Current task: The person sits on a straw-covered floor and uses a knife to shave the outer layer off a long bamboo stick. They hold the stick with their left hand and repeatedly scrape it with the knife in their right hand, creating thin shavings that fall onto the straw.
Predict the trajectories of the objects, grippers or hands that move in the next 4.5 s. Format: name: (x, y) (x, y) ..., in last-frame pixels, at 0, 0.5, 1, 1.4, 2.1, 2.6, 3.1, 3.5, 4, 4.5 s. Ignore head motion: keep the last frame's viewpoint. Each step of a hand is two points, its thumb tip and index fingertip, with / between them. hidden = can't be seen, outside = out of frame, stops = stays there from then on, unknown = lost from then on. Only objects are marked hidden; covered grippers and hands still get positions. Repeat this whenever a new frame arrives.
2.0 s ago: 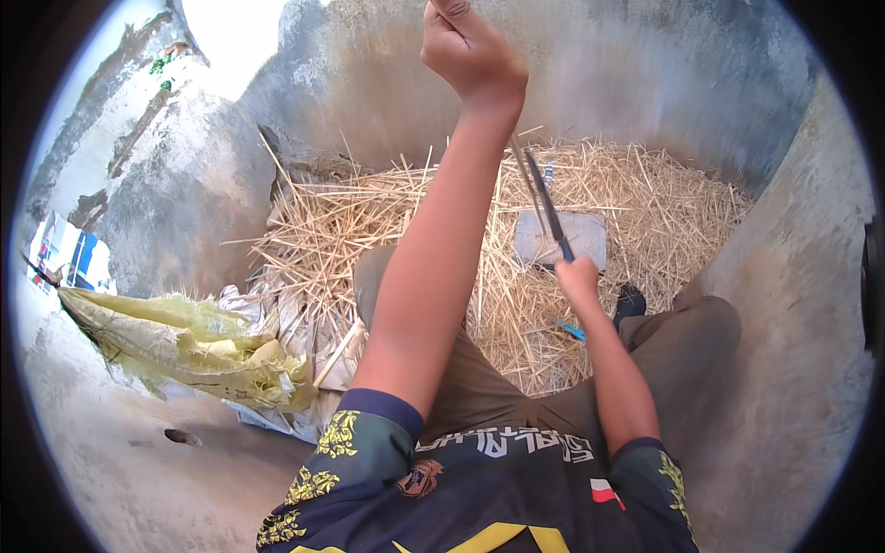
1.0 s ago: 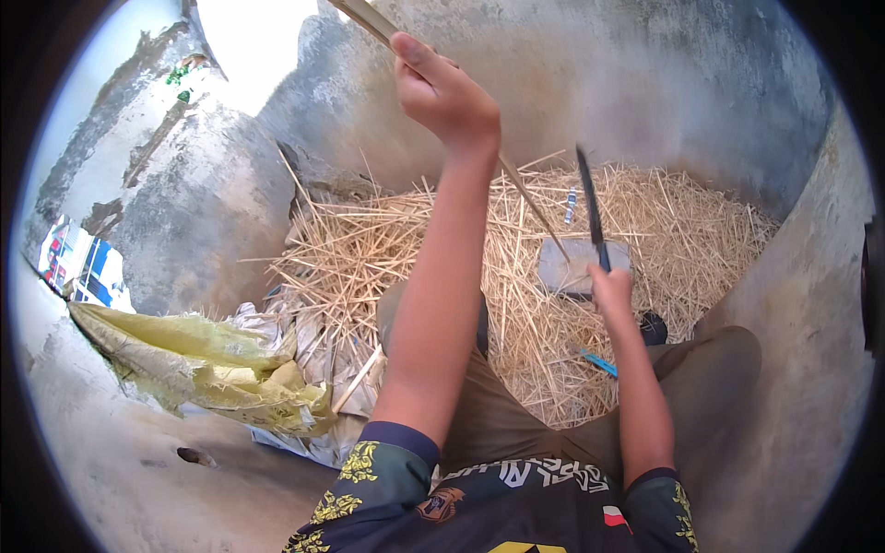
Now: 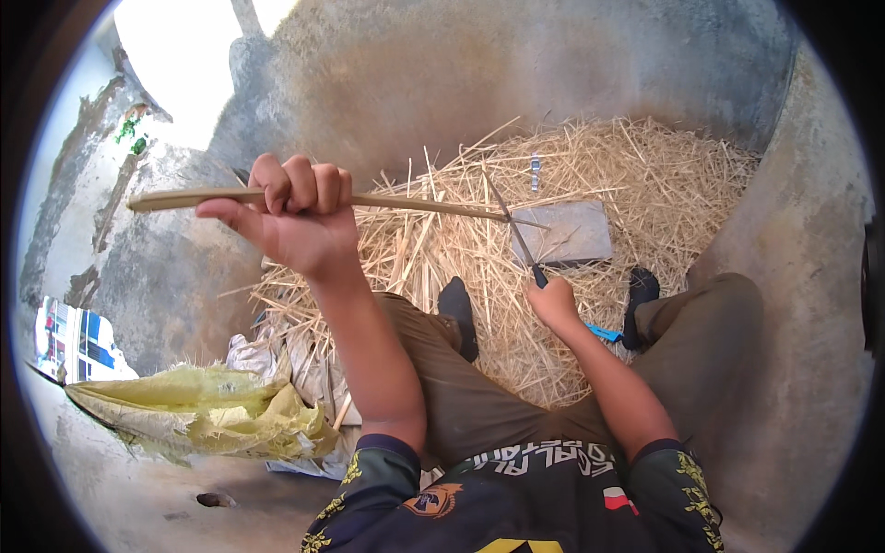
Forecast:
long bamboo stick: (371, 200) (379, 205) (360, 215) (367, 208) (350, 223) stops
black knife: (517, 235) (523, 248) (502, 245) (532, 267) (485, 247) (434, 236) (466, 236) (525, 257) (528, 255) (410, 221)
left hand: (198, 221)/(277, 209) (195, 232)/(277, 216) (180, 247)/(253, 229) (179, 236)/(258, 220) (177, 256)/(234, 241) stops
right hand: (530, 283)/(537, 299) (529, 279)/(537, 293) (512, 286)/(525, 303) (537, 297)/(543, 305) (507, 293)/(512, 300) (458, 282)/(472, 288) (493, 278)/(505, 276) (528, 290)/(536, 304) (537, 287)/(546, 302) (457, 281)/(474, 270)

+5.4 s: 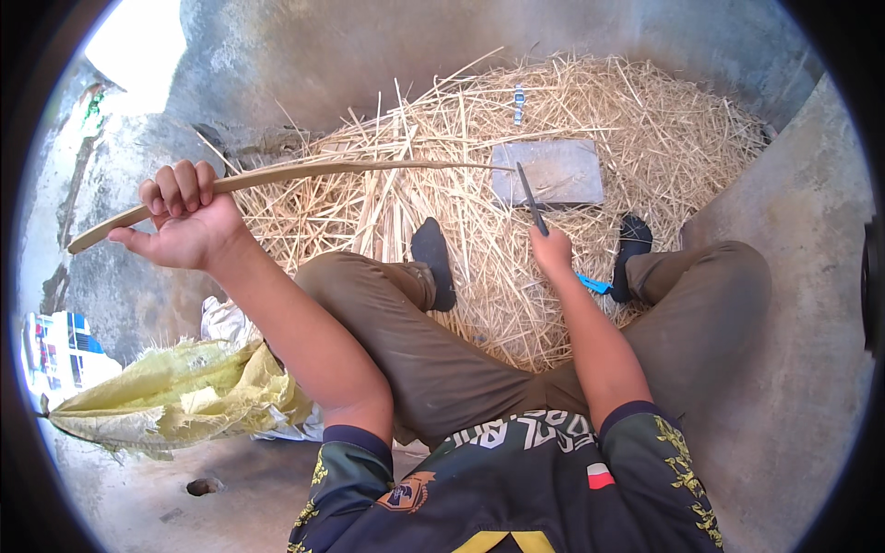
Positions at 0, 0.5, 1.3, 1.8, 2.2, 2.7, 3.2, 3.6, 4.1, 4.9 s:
long bamboo stick: (290, 173) (287, 173) (297, 173) (305, 163) (291, 178) (280, 167) (367, 254) (421, 185) (393, 180) (401, 165)
black knife: (531, 200) (516, 201) (580, 223) (527, 224) (567, 132) (513, 225) (563, 139) (525, 240) (502, 201) (547, 153)
left hand: (110, 245)/(162, 210) (124, 233)/(170, 201) (137, 208)/(183, 186) (123, 234)/(182, 167) (87, 251)/(160, 164) (95, 212)/(172, 137) (167, 191)/(262, 128) (249, 84)/(319, 78) (227, 110)/(292, 95) (240, 102)/(299, 83)
right hand: (533, 228)/(540, 244) (519, 231)/(533, 228) (600, 233)/(607, 224) (513, 242)/(519, 257) (560, 201)/(561, 221) (504, 246)/(512, 260) (563, 202)/(564, 229) (520, 262)/(527, 285) (514, 240)/(518, 269) (511, 237)/(511, 261)

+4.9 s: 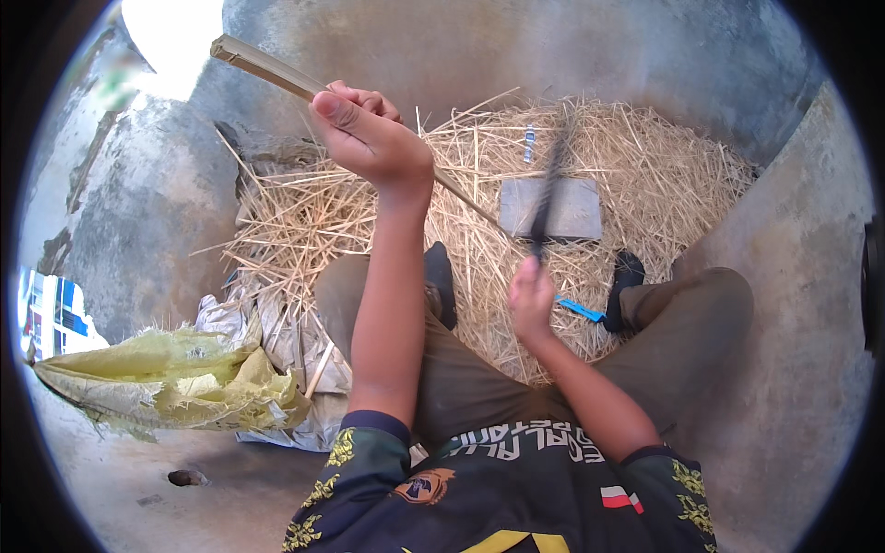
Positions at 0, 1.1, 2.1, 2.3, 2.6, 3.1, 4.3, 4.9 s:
long bamboo stick: (442, 180) (318, 216) (611, 187) (569, 212) (506, 127) (380, 181) (419, 135) (447, 164)
black knife: (550, 187) (479, 200) (631, 128) (616, 157) (593, 214) (563, 228) (528, 233) (541, 176)
left hand: (316, 99)/(360, 96) (113, 228)/(151, 165) (586, 231)/(621, 192) (596, 221)/(622, 182) (488, 90)/(513, 104) (161, 205)/(255, 170) (304, 85)/(358, 98) (334, 84)/(381, 102)
right hand: (515, 261)/(513, 283) (483, 272)/(492, 248) (633, 149)/(620, 160) (625, 163)/(616, 170) (591, 193)/(590, 203) (556, 220)/(561, 231) (531, 262)/(541, 280) (553, 229)/(552, 254)

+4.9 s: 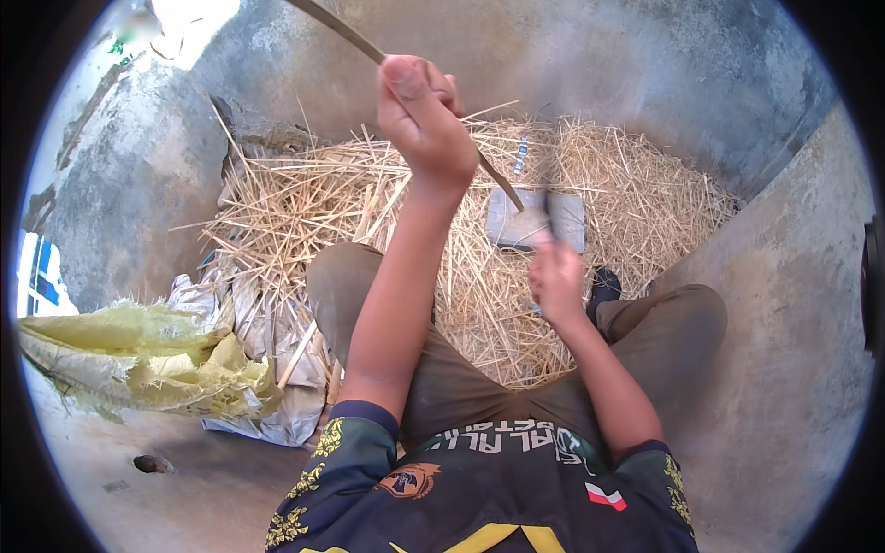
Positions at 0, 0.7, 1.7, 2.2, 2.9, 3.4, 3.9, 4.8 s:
long bamboo stick: (481, 160) (506, 178) (438, 154) (413, 136) (412, 137) (430, 134) (325, 122) (442, 130)
black knife: (548, 187) (525, 225) (513, 229) (498, 192) (512, 215) (504, 189) (512, 224) (522, 227)
left hand: (390, 61)/(424, 90) (437, 75)/(469, 98) (281, 70)/(359, 98) (269, 74)/(343, 99) (278, 74)/(346, 100) (256, 85)/(341, 103) (329, 125)/(408, 148) (240, 70)/(346, 87)
right hand: (553, 238)/(549, 262) (521, 252)/(529, 278) (520, 248)/(525, 257) (511, 260)/(518, 275) (529, 251)/(540, 261) (520, 254)/(529, 266) (522, 259)/(530, 264) (525, 264)/(535, 274)

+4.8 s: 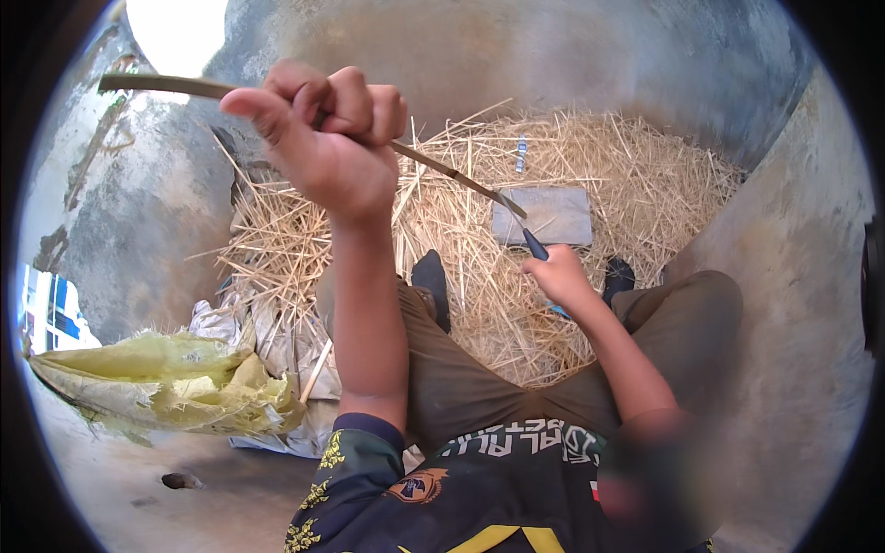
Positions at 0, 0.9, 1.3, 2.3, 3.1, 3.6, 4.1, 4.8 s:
long bamboo stick: (404, 149) (365, 159) (369, 166) (381, 153) (412, 149) (395, 121) (464, 111) (522, 78)
black knife: (521, 227) (506, 209) (659, 49) (511, 170) (518, 222) (506, 123) (547, 214) (564, 195)
left hand: (212, 125)/(311, 123) (209, 144)/(292, 131) (210, 141)/(298, 135) (231, 121)/(312, 123) (264, 94)/(344, 109) (233, 72)/(300, 91) outside outside
right hand: (528, 264)/(538, 273) (520, 283)/(542, 284) (574, 142)/(594, 190) (534, 252)/(562, 265) (526, 264)/(535, 270) (521, 213)/(550, 239) (565, 250)/(576, 256) (560, 229)/(575, 239)

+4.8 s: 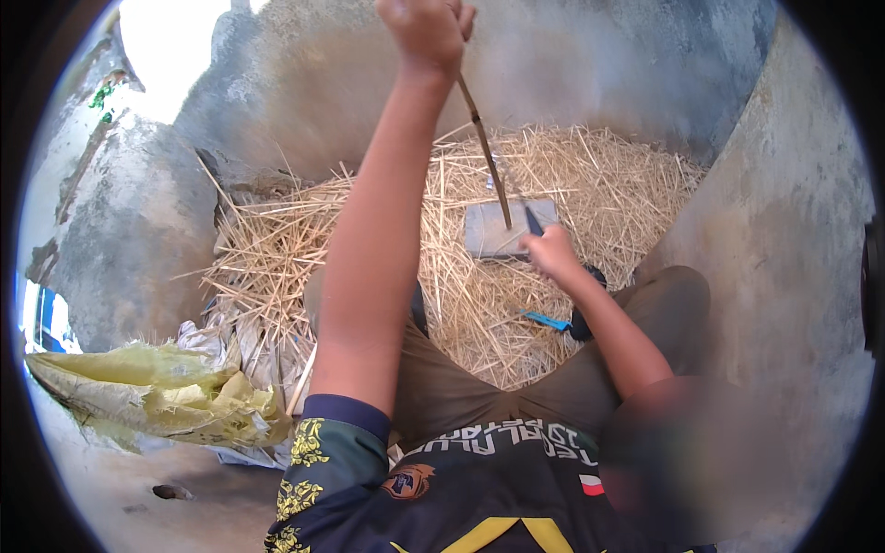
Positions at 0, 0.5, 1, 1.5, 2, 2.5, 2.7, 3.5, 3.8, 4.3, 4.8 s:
long bamboo stick: (467, 97) (478, 115) (443, 113) (446, 139) (450, 120) (448, 118) (460, 105) (464, 103) (449, 96) (461, 103) (473, 111)
black knife: (523, 202) (525, 221) (504, 212) (587, 70) (510, 227) (498, 208) (509, 155) (507, 223) (494, 219) (650, 162) (518, 245)
left hand: outside outside/(450, 6) outside/(397, 5) outside/(418, 5) outside outside outside outside outside outside outside
right hand: (521, 234)/(535, 243) (531, 265)/(539, 277) (504, 267)/(522, 272) (536, 135)/(553, 175) (510, 256)/(519, 269) (494, 256)/(509, 264) (516, 188)/(523, 204) (508, 249)/(512, 262) (486, 247)/(505, 258) (543, 182)/(542, 202) (514, 276)/(522, 279)

